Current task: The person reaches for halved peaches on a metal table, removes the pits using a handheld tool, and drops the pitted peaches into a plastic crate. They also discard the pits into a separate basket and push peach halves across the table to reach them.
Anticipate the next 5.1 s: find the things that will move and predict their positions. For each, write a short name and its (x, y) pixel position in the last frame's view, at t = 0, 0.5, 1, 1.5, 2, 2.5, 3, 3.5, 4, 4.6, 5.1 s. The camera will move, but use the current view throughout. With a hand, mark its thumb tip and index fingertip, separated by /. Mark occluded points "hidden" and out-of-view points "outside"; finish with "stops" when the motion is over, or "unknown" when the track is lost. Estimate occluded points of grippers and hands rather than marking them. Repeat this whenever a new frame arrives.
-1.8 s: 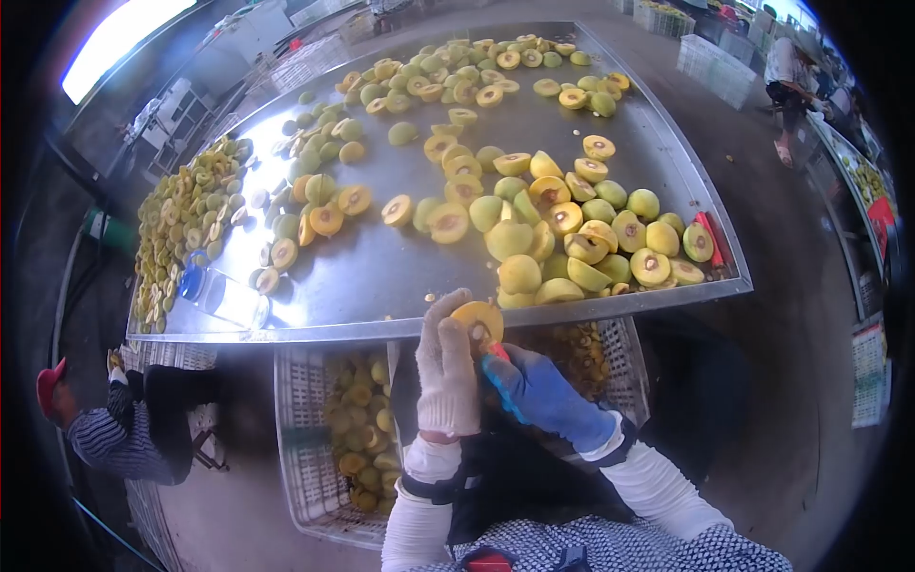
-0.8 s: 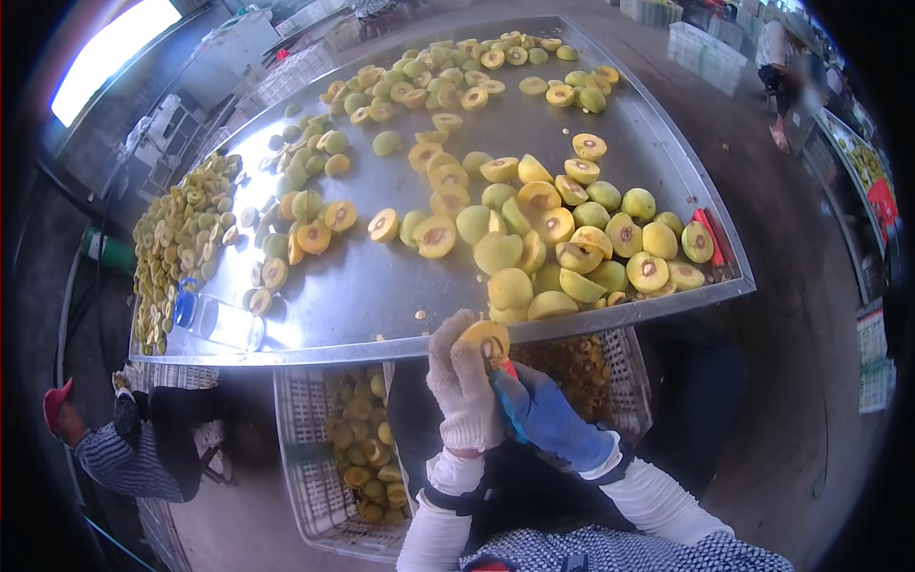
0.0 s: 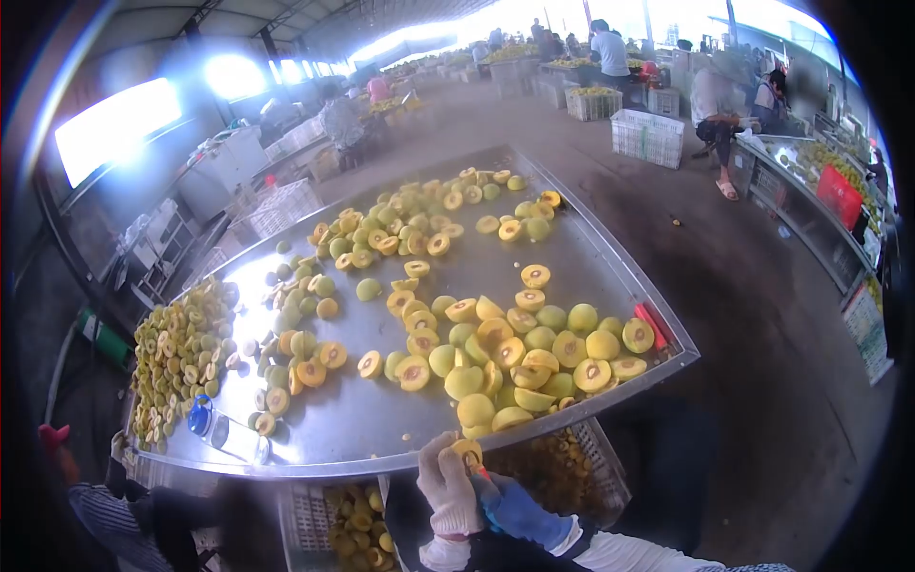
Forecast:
red-handled pitting tool: (482, 472) (479, 478) (479, 477) (480, 480) (485, 485) (488, 484) (493, 502) (502, 532) (524, 510) (515, 500) (476, 471)
peach half: (466, 455) (466, 457) (461, 461) (461, 461) (451, 468) (465, 478) (488, 485) (503, 495) (418, 509) hidden hidden
peach half: (413, 373) (413, 373) (413, 373) (413, 373) (413, 373) (413, 373) (413, 373) (413, 373) (413, 373) (421, 383) (439, 442)
left hand: (447, 451)/(451, 440) (448, 451)/(453, 443) (436, 456)/(449, 441) (434, 455)/(445, 445) (421, 470)/(437, 453) (448, 471)/(458, 455) (476, 470)/(493, 467) (487, 477)/(511, 481) (412, 500)/(423, 497) (423, 387)/(406, 366) (443, 449)/(419, 418)
right hand: (475, 476)/(463, 490) (474, 481)/(464, 505) (469, 484)/(461, 495) (467, 488)/(460, 492) (483, 494)/(476, 512) (486, 490)/(481, 514) (493, 503)/(498, 535) (512, 533)/(510, 543) (538, 501)/(531, 539) (516, 493)/(516, 528) (484, 454)/(478, 502)

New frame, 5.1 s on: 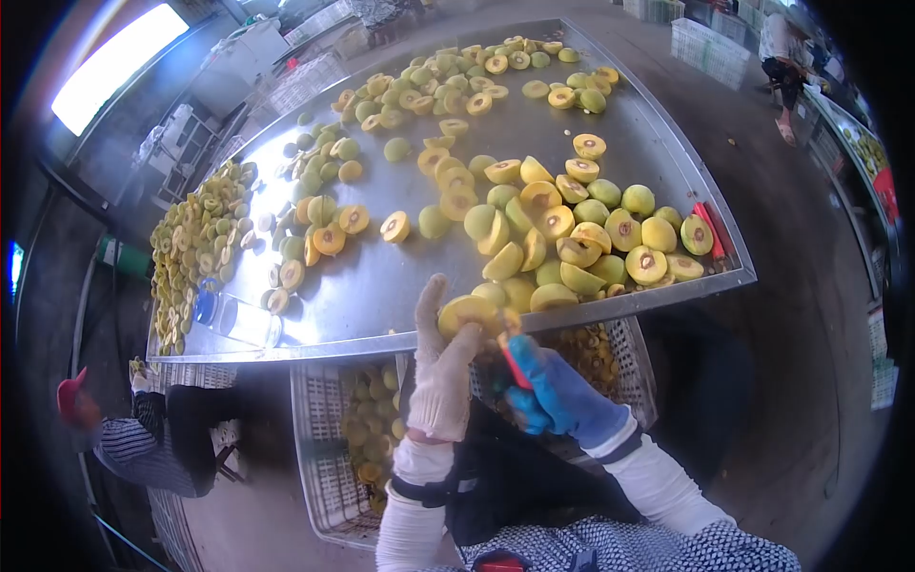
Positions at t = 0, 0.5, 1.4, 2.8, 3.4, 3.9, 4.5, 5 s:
red-handled pitting tool: (512, 360) (531, 363) (546, 393) (538, 412) (532, 429) (550, 409) (532, 384) (532, 389)
peach half: (469, 319) (500, 334) (534, 350) (532, 367) (538, 383) hidden hidden hidden
peach half: (489, 296) (489, 296) (489, 296) (489, 296) (489, 296) (489, 296) (496, 348) (527, 356)
left hand: (474, 328)/(447, 287) (481, 332)/(483, 316) (503, 334)/(512, 319) (539, 358)/(556, 351) (513, 361)/(559, 377) (467, 329)/(446, 302) (451, 324)/(491, 311) (509, 327)/(531, 329)
right hand: (524, 340)/(509, 400) (526, 368)/(516, 391) (555, 367)/(542, 414) (552, 385)/(531, 436) (547, 406)/(532, 445) (560, 388)/(545, 428) (544, 369)/(525, 413) (538, 378)/(521, 418)

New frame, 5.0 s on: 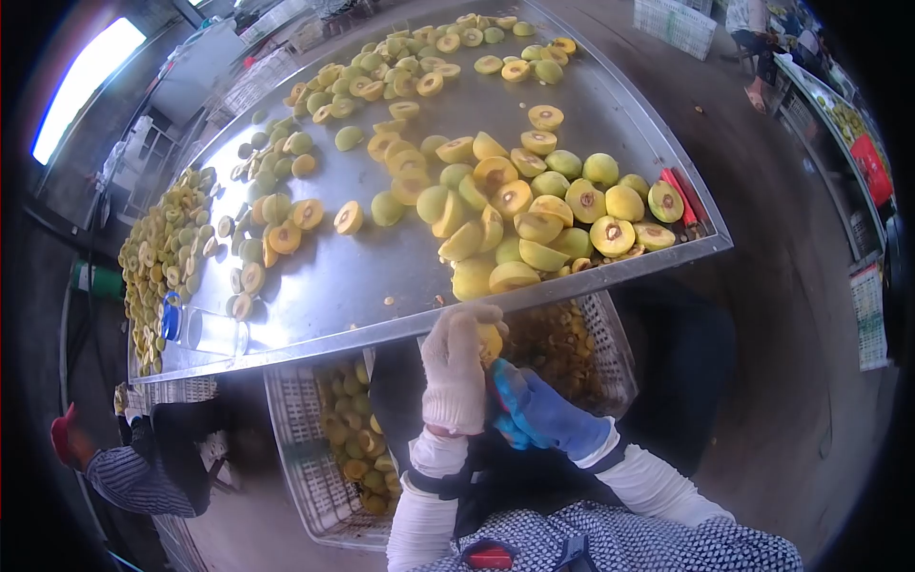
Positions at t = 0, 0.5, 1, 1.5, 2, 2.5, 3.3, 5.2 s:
red-handled pitting tool: (497, 378) (506, 414) (515, 396) (540, 353) (535, 351) (522, 374) (522, 373) hidden
peach half: (488, 343) (506, 370) hidden hidden hidden hidden hidden hidden
peach half: hidden (474, 277) (474, 277) (470, 264) (498, 365) (498, 354) (503, 353) (524, 422)
peach pit with yellow flesh: hidden hidden (506, 380) (543, 321) (594, 280) stops
left hand: (463, 315)/(489, 314) (465, 342)/(518, 362) (398, 341)/(380, 324) (472, 298)/(467, 266) (469, 357)/(484, 328) (482, 350)/(491, 329) (482, 339)/(492, 326) (547, 422)/(556, 424)
right hand: (502, 365)/(489, 408) (514, 398)/(500, 442) (521, 390)/(522, 430) (541, 352)/(524, 381) (523, 362)/(513, 368) (514, 383)/(508, 408) (519, 380)/(504, 404) (511, 425)/(503, 469)

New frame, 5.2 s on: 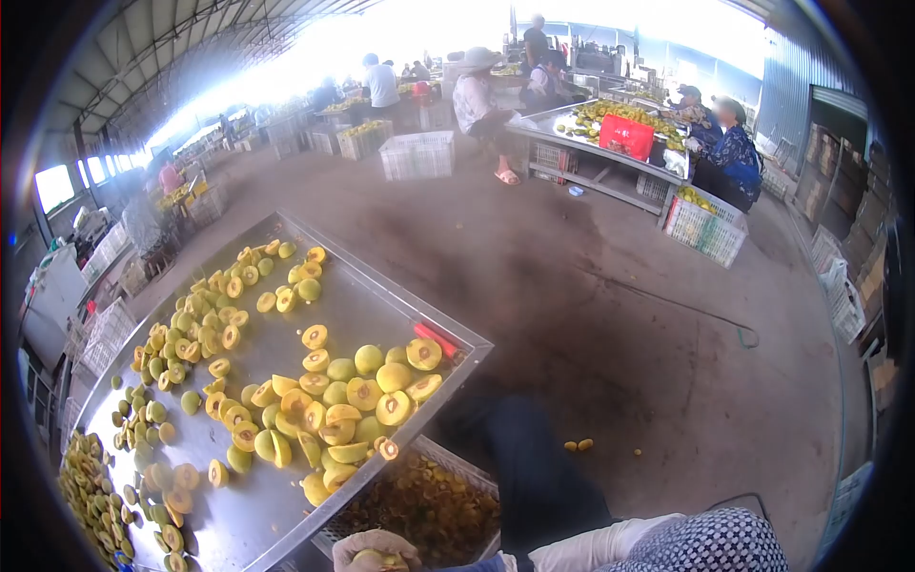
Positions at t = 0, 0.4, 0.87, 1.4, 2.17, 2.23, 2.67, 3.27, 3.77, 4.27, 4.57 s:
red-handled pitting tool: hidden (429, 546) (412, 537) (408, 531) (382, 535) (385, 534) (404, 549) (418, 526) (411, 517) (379, 527) (382, 527)
peach half: (375, 561) outside hidden hidden hidden hidden hidden hidden hidden hidden hidden
peach half: (317, 489) (317, 489) (309, 481) (269, 497) (360, 526) (364, 523) (376, 524) outside hidden hidden hidden
peach half: (340, 476) (340, 476) (340, 476) (340, 476) (340, 476) (340, 476) (340, 476) (340, 476) (336, 471) (355, 517) (365, 513)
left hand: (380, 554)/(399, 552) outside (319, 489)/(312, 469) (263, 501)/(257, 478) (329, 523)/(345, 508) (340, 520)/(350, 507) (339, 513)/(371, 507) outside (335, 468)/(321, 456) (320, 520)/(335, 503) (337, 519)/(343, 501)
right hand: (393, 568)/outside (422, 529)/(435, 555) (419, 541)/(423, 559) (416, 541)/(412, 555) (375, 544)/(397, 555) (378, 544)/(402, 558) (408, 543)/(405, 553) (413, 516)/(427, 547) (414, 530)/(412, 546) (375, 536)/(376, 543) (379, 533)/(387, 549)

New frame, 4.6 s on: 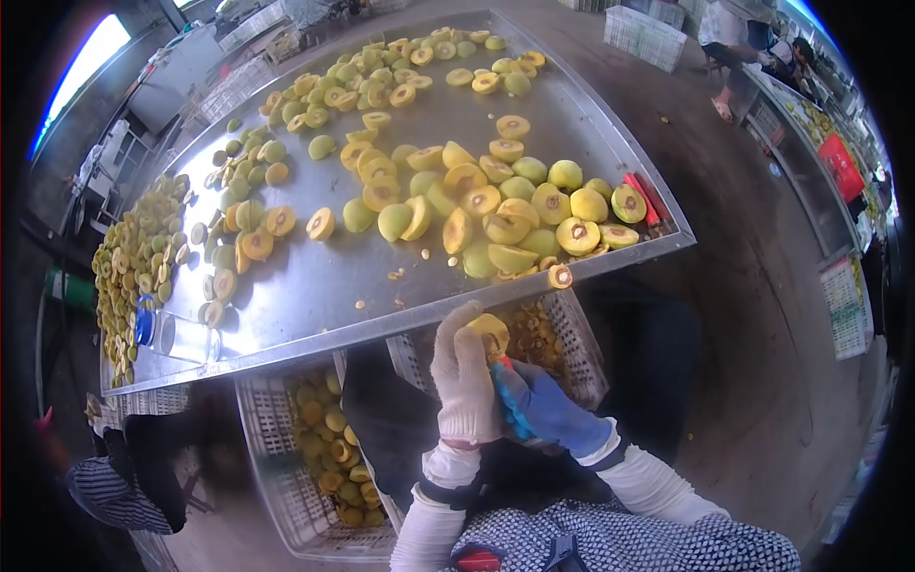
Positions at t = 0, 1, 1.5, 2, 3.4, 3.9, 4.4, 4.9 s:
red-handled pitting tool: (502, 362) (502, 412) (516, 414) (508, 399) (539, 347) (513, 373) (510, 383) (508, 407)
peach half: (488, 336) (504, 366) (507, 368) (469, 362) hidden hidden hidden hidden
peach half: (512, 259) (512, 259) (512, 259) (512, 259) (489, 355) (493, 357) (499, 362) (509, 368)
left hand: (460, 329)/(473, 310) (489, 330)/(514, 351) (474, 326)/(523, 353) (429, 328)/(470, 335) (456, 344)/(483, 324) (461, 341)/(484, 328) (479, 333)/(502, 339) (498, 338)/(513, 345)
right hand: (498, 368)/(486, 389) (507, 412)/(507, 418) (510, 432)/(504, 447) (506, 406)/(511, 418) (530, 361)/(522, 372) (511, 381)/(495, 394) (505, 388)/(505, 419) (508, 395)/(506, 431)

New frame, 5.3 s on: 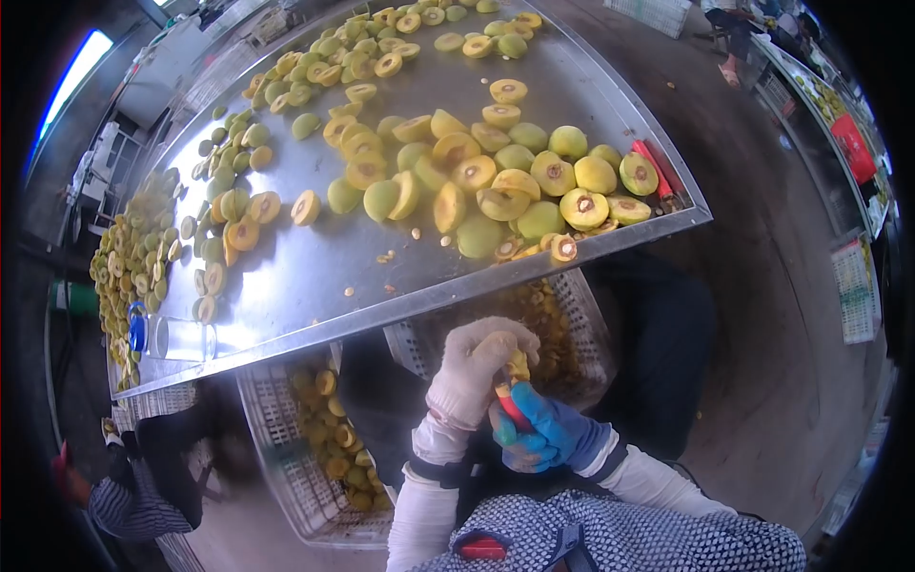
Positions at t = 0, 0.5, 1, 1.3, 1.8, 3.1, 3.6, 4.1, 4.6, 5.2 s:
red-handled pitting tool: (510, 408) (517, 416) (522, 384) (518, 385) (511, 387) (506, 369) (484, 377) (486, 377) (492, 365) (487, 372)
peach half: (516, 363) (523, 376) (375, 385) hidden hidden hidden hidden hidden hidden hidden
peach half: (382, 200) (382, 200) (382, 200) (382, 200) (373, 287) (471, 367) (454, 361) (472, 355) stops
left hand: (509, 334)/(527, 346) (513, 350)/(537, 357) (385, 383)/(381, 367) (357, 261)/(340, 234) (376, 282)/(375, 257) (428, 356)/(468, 334) (401, 351)/(448, 327) (445, 337)/(464, 332) (454, 329)/(483, 321) (455, 331)/(480, 325)
right hand: (529, 413)/(513, 429) (535, 424)/(518, 439) (536, 371)/(523, 420) (507, 373)/(501, 401) (521, 378)/(511, 422) (505, 373)/(493, 395) (483, 390)/(481, 402) (477, 393)/(474, 391) (491, 372)/(479, 378) (484, 383)/(479, 415)

